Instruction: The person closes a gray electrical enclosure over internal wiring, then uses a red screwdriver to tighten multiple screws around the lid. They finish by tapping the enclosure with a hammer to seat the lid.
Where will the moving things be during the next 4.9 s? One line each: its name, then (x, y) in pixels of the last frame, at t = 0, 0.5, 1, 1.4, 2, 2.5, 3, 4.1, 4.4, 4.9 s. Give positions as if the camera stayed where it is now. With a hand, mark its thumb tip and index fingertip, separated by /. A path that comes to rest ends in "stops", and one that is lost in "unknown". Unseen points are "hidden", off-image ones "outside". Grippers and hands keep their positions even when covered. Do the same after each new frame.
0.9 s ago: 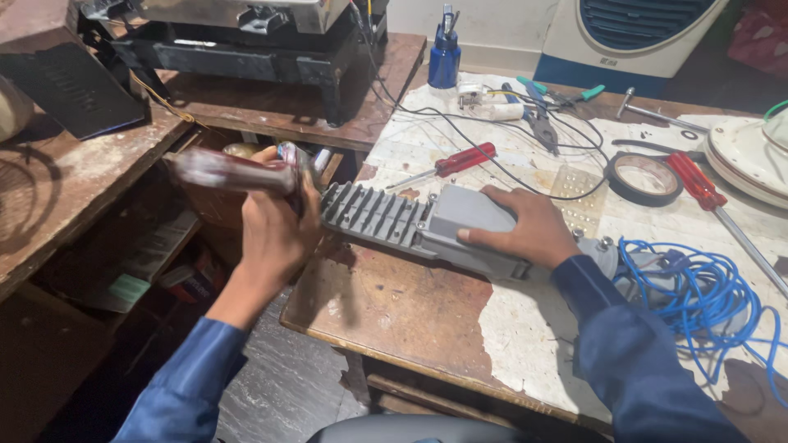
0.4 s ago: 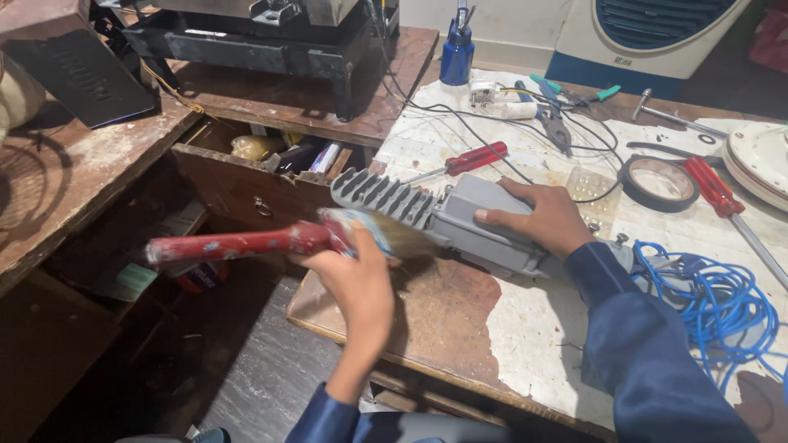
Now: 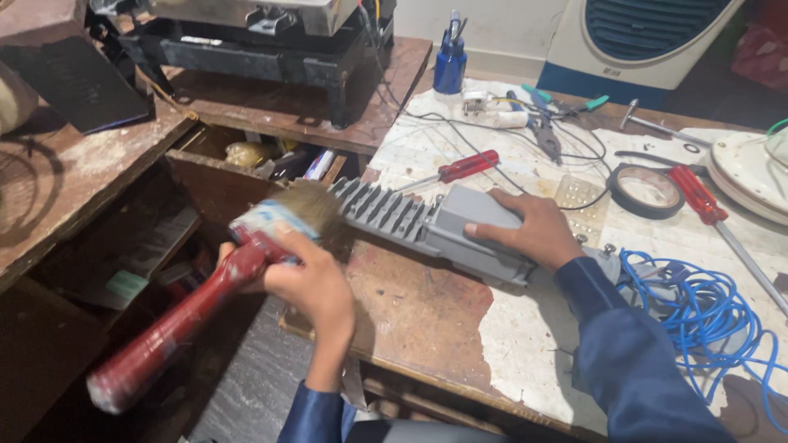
left hand: (289, 228)/(228, 245) (293, 191)/(278, 194) (334, 143)/(299, 131) (346, 145)/(319, 91) (401, 148)/(380, 95) (350, 151)/(319, 131) (331, 122)/(275, 109) (310, 155)/(290, 159) (335, 155)/(320, 156) (396, 198)/(354, 159)
right hand: (473, 234)/(493, 196) (463, 250)/(488, 203) (462, 250)/(487, 204) (462, 250)/(485, 205) (467, 248)/(488, 202) (515, 207)/(502, 210) (508, 207)/(496, 211) (502, 206)/(499, 208) (505, 203)/(505, 216) (506, 199)/(510, 216)

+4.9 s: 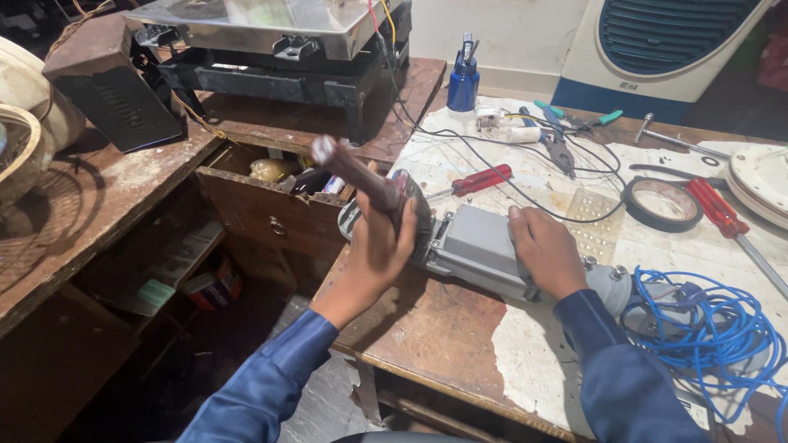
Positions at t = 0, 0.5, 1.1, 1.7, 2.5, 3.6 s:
left hand: (410, 209)/(371, 174) (402, 159)/(363, 122) (393, 140)/(343, 100) (395, 160)/(360, 114) (422, 157)/(411, 133) (423, 141)/(408, 118)

